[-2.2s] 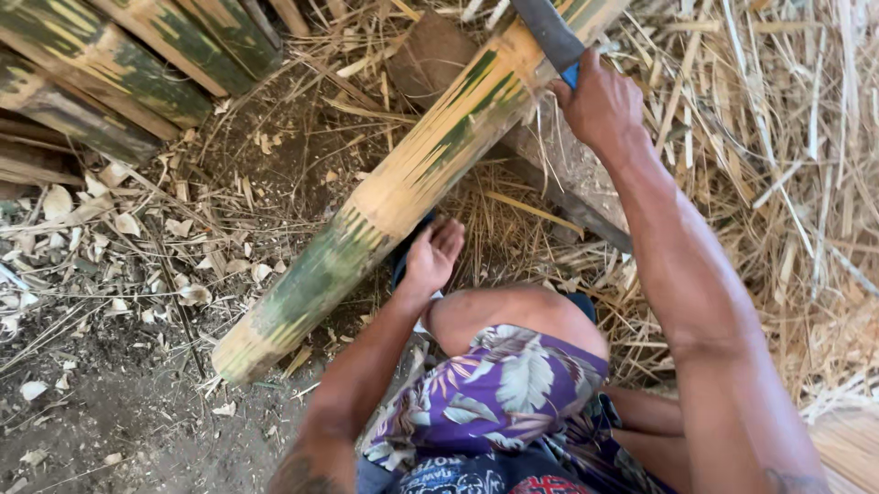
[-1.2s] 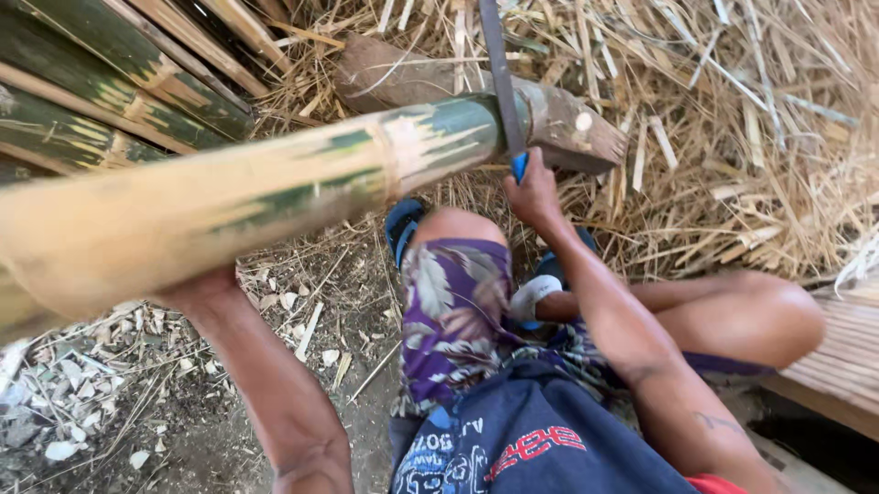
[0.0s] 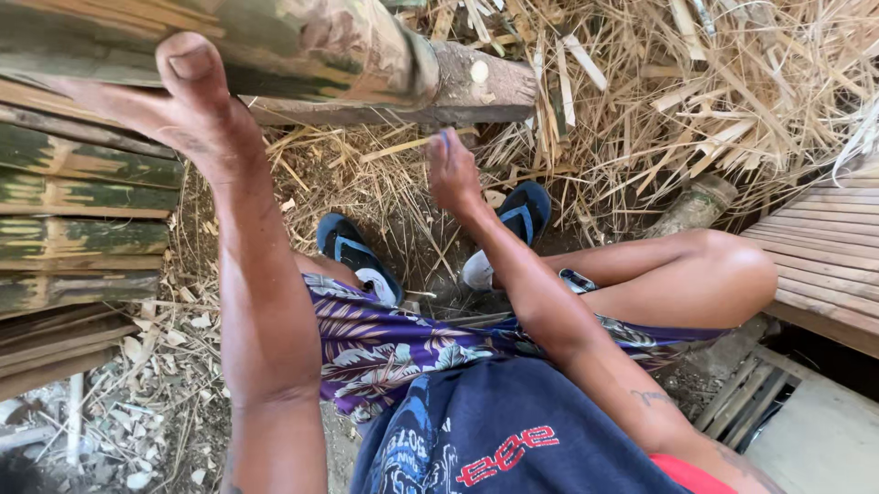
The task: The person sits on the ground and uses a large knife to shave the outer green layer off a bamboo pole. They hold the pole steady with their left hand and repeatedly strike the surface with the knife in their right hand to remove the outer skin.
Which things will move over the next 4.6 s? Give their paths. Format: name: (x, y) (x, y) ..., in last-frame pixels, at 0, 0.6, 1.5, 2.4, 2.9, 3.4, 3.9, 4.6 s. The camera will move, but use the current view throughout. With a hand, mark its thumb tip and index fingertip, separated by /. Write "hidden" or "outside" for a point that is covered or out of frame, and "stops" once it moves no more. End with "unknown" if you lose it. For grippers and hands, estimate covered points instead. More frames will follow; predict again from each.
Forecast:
partly shaved green bamboo pole: (227, 44) (210, 48) (209, 36) (207, 55) (195, 47) (190, 44) (192, 16) (326, 23)
machete with blue handle: (431, 89) (441, 75) (434, 65) (432, 88) (431, 78) (410, 96) (437, 89) (409, 134)
left hand: (192, 67)/(47, 72) (136, 91)/(17, 116) (99, 80)/outside (157, 56)/outside (137, 45)/outside (113, 25)/outside (134, 17)/outside outside
right hand: (437, 135)/(433, 155) (457, 121)/(454, 145) (448, 112)/(448, 140) (436, 137)/(433, 155) (438, 136)/(432, 146) (416, 147)/(416, 146) (438, 148)/(432, 164) (427, 139)/(417, 144)

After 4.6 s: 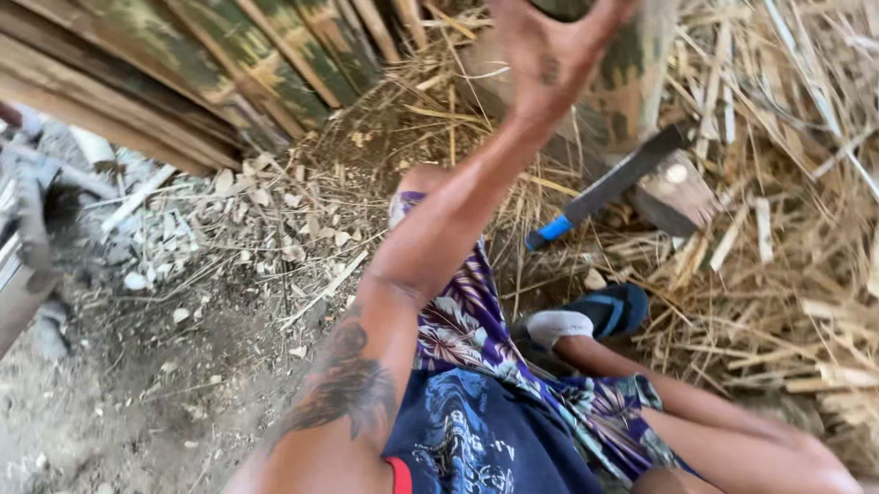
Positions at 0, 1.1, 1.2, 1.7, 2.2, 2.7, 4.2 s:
partly shaved green bamboo pole: (625, 62) (523, 31) (531, 42) (526, 36) (511, 52) (520, 28) (523, 17)
machete with blue handle: (611, 185) (619, 207) (624, 207) (666, 173) (649, 177) (656, 176) (659, 161)
left hand: outside (539, 61)/(424, 7) (522, 71)/(426, 2) (463, 26)/outside (439, 45)/(428, 54) (472, 32)/(375, 9) (491, 29)/(376, 6)
right hand: (626, 200)/(609, 198) (554, 241)/(563, 243) (557, 242)/(569, 246) (637, 249)/(655, 237) (626, 232)/(634, 232) (623, 235)/(640, 230) (624, 218)/(640, 216)

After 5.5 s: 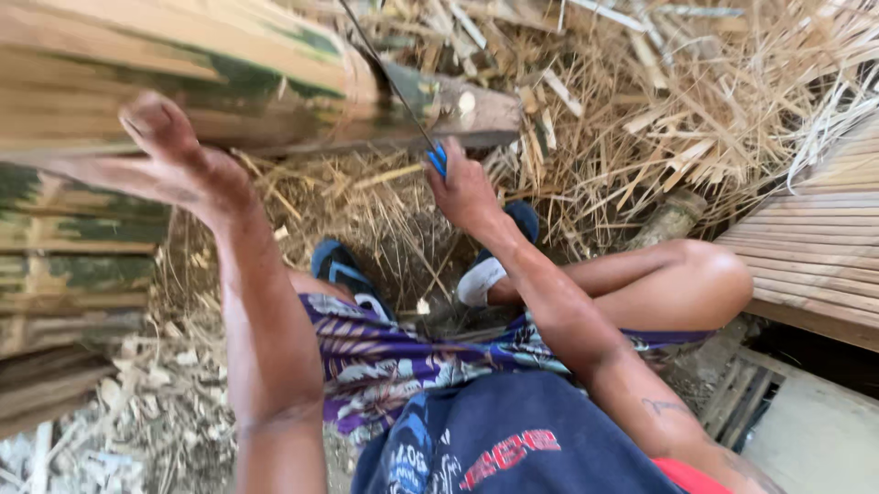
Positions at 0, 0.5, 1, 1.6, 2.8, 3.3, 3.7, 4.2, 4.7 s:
partly shaved green bamboo pole: (199, 75) (208, 87) (202, 88) (196, 86) (211, 98) (208, 86) (210, 83) (206, 95) (211, 95)
machete with blue handle: (398, 93) (408, 103) (448, 118) (443, 99) (452, 112) (450, 121) (459, 95) (444, 90) (446, 101)
left hand: (142, 96)/(12, 141) (168, 112)/(30, 144) (170, 115)/(33, 156) (144, 135)/(161, 139) (156, 209)/(175, 174) (104, 132)/outside (128, 158)/outside (137, 168)/(137, 180) (145, 172)/(153, 148)
right hand: (439, 171)/(450, 160) (436, 170)/(447, 163) (453, 175)/(461, 171) (463, 166)/(472, 162) (472, 172)/(479, 169) (448, 183)/(455, 190) (462, 168)/(472, 161) (458, 158)/(466, 143) (463, 157)/(469, 152)

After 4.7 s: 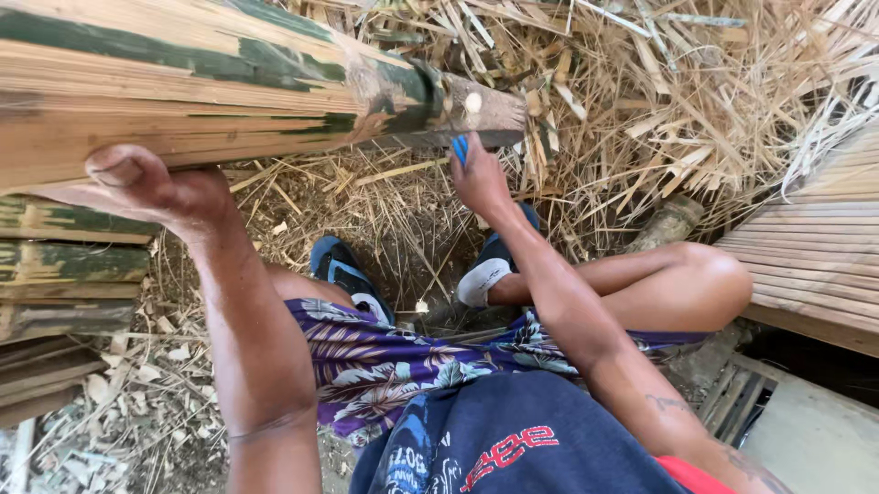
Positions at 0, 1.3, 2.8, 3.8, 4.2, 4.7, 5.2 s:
machete with blue handle: (445, 96) (459, 116) (424, 109) (460, 103) (451, 106) (459, 84) (453, 95)
left hand: (139, 168)/(147, 144) (152, 170)/(119, 146) (138, 138)/(46, 173) (123, 159)/(47, 170) (106, 197)/(124, 168) (132, 188)/(150, 188) (130, 189)/(43, 151)
right hand: (463, 153)/(469, 148) (462, 185)/(471, 175) (444, 178)/(456, 161) (473, 172)/(483, 164) (461, 164)/(469, 156) (480, 158)/(488, 156) (463, 170)/(477, 151)

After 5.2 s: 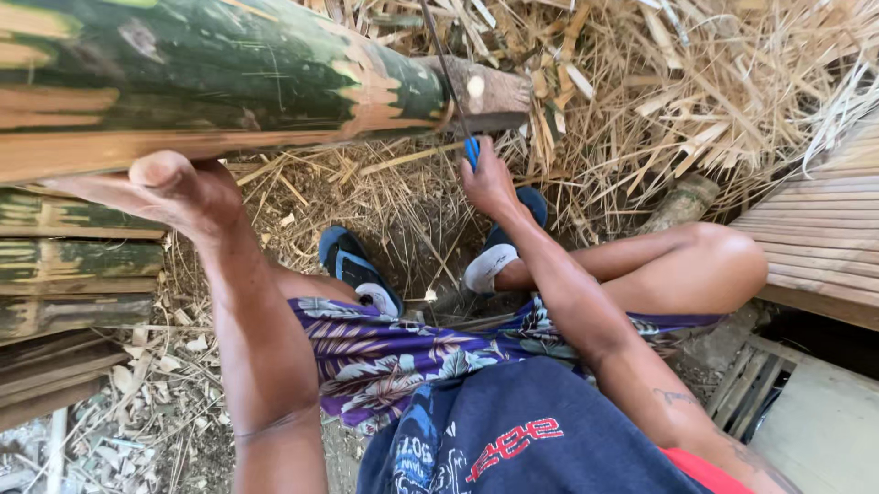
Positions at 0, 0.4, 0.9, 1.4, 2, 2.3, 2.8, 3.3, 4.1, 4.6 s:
partly shaved green bamboo pole: (213, 80) (211, 101) (213, 102) (219, 107) (219, 105) (213, 110) (216, 107) (224, 125) (200, 137) (223, 228)
machete with blue handle: (450, 85) (442, 92) (444, 95) (441, 102) (437, 104) (441, 104) (448, 99) (432, 111) (455, 102) (481, 60)
left hand: (126, 188)/(40, 152) (159, 145)/(126, 166) (146, 175)/(150, 186) (102, 181)/(126, 192) (158, 173)/(86, 205) (173, 145)/(78, 217) (93, 213)/(98, 166) (85, 238)/(75, 193) (70, 248)/(92, 191) (107, 305)/(102, 247)
right hand: (463, 162)/(476, 141) (451, 154)/(460, 145) (466, 154)/(475, 146) (446, 154)/(455, 142) (447, 164)/(457, 159) (454, 153)/(464, 145) (461, 159)/(471, 150) (451, 169)/(462, 161) (462, 157)/(468, 162) (470, 119)/(478, 124)

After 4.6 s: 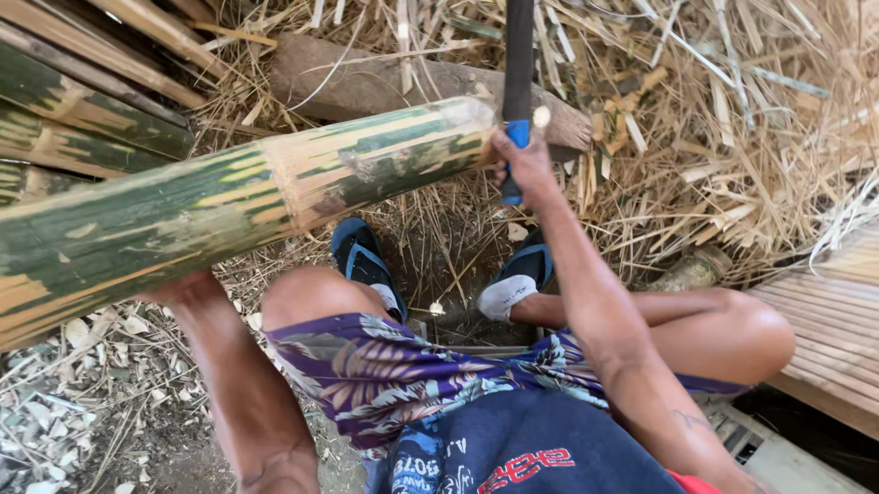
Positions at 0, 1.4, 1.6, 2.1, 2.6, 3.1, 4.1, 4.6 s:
partly shaved green bamboo pole: (227, 206) (265, 212) (263, 205) (264, 214) (266, 223) (263, 225) (272, 220) (271, 226)
machete with blue handle: (518, 82) (476, 59) (444, 73) (374, 107) (328, 151) (332, 153) (368, 136) (415, 86)
left hand: (84, 269)/(88, 205) (403, 169)/(351, 88) (400, 170)/(356, 95) (404, 169)/(355, 96) (402, 165)/(363, 101) (410, 176)/(361, 104) (412, 164)/(365, 111) (426, 180)/(373, 119)
right hand: (496, 137)/(502, 144) (509, 105)/(509, 74) (500, 121)/(499, 87) (477, 125)/(475, 99) (477, 138)/(475, 115) (476, 130)/(478, 110) (486, 136)/(490, 101) (483, 105)/(493, 89)

